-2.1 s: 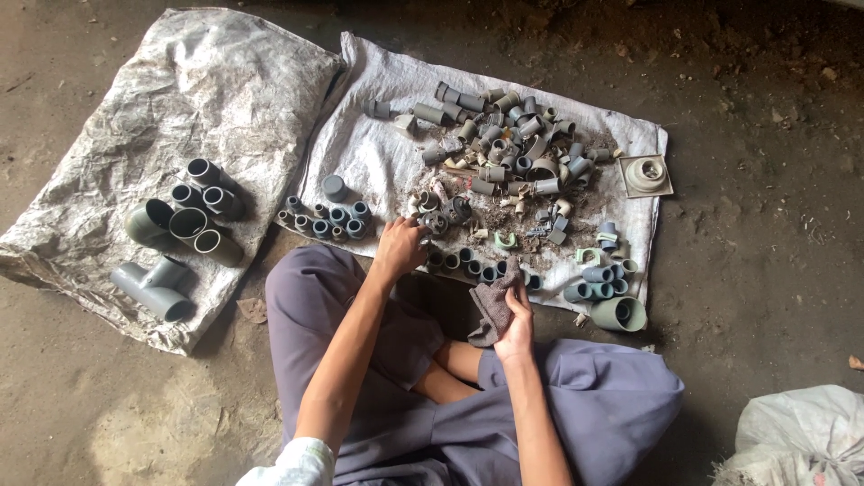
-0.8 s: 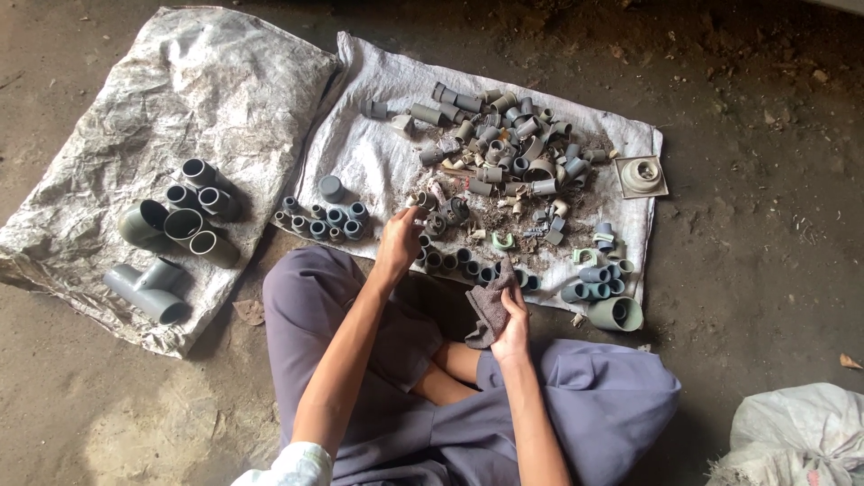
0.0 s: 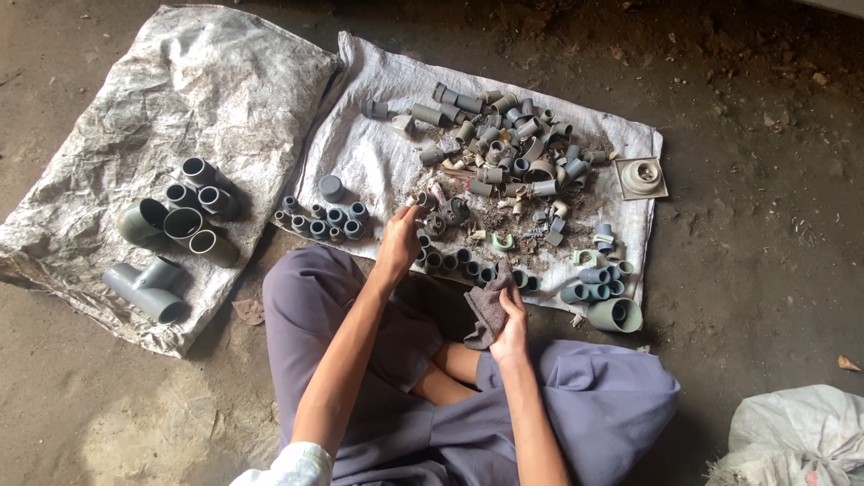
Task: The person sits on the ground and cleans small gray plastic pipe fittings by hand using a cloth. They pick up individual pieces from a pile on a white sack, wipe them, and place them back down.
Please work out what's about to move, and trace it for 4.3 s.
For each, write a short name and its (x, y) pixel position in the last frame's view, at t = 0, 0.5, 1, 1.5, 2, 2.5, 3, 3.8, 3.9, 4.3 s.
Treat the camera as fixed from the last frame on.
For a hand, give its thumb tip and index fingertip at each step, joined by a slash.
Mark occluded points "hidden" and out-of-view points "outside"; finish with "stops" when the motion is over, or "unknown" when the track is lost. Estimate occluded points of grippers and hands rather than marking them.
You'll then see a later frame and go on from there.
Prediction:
gray-brown cloth: (486, 311) (486, 309) (486, 309) (485, 311) (485, 310) (481, 303) (495, 265) (476, 162) (474, 151) (465, 105)
small greenish-gray pipe fitting: (451, 147) (451, 147) (451, 147) (451, 147) (451, 147) (451, 147) (451, 147) (470, 142) (474, 146) (479, 129)
left hand: (416, 223)/(432, 211) (424, 233)/(428, 210) (427, 225)/(433, 207) (423, 226)/(433, 208) (426, 233)/(431, 207) (424, 217)/(428, 197) (431, 198)/(430, 183) (445, 201)/(442, 192) stops
right hand: (502, 287)/(509, 272) (501, 288)/(508, 273) (500, 288)/(508, 273) (501, 288)/(507, 274) (502, 287)/(508, 274) (492, 278)/(495, 269) (512, 235)/(515, 233) (447, 128)/(446, 103) (454, 132)/(451, 113) (453, 114)/(447, 89)

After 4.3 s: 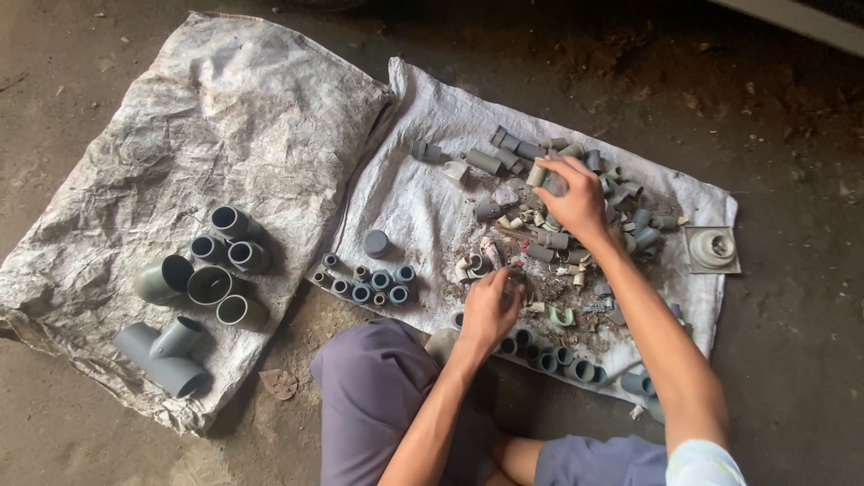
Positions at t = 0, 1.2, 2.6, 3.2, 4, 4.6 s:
gray-brown cloth: (556, 184) (669, 356) (665, 364) (677, 447) (592, 420) (592, 415)
small greenish-gray pipe fitting: (537, 174) (628, 312) (610, 314) (540, 326) (520, 333) (520, 330)
left hand: (524, 289)/(519, 278) (522, 305)/(517, 294) (531, 316)/(526, 300) (590, 396)/(581, 374) (547, 368)/(549, 360) (549, 374)/(549, 365)
right hand: (537, 190)/(536, 164) (649, 347)/(668, 333) (648, 348)/(650, 347) (645, 427)/(667, 409) (570, 400)/(572, 395) (568, 398)/(574, 391)

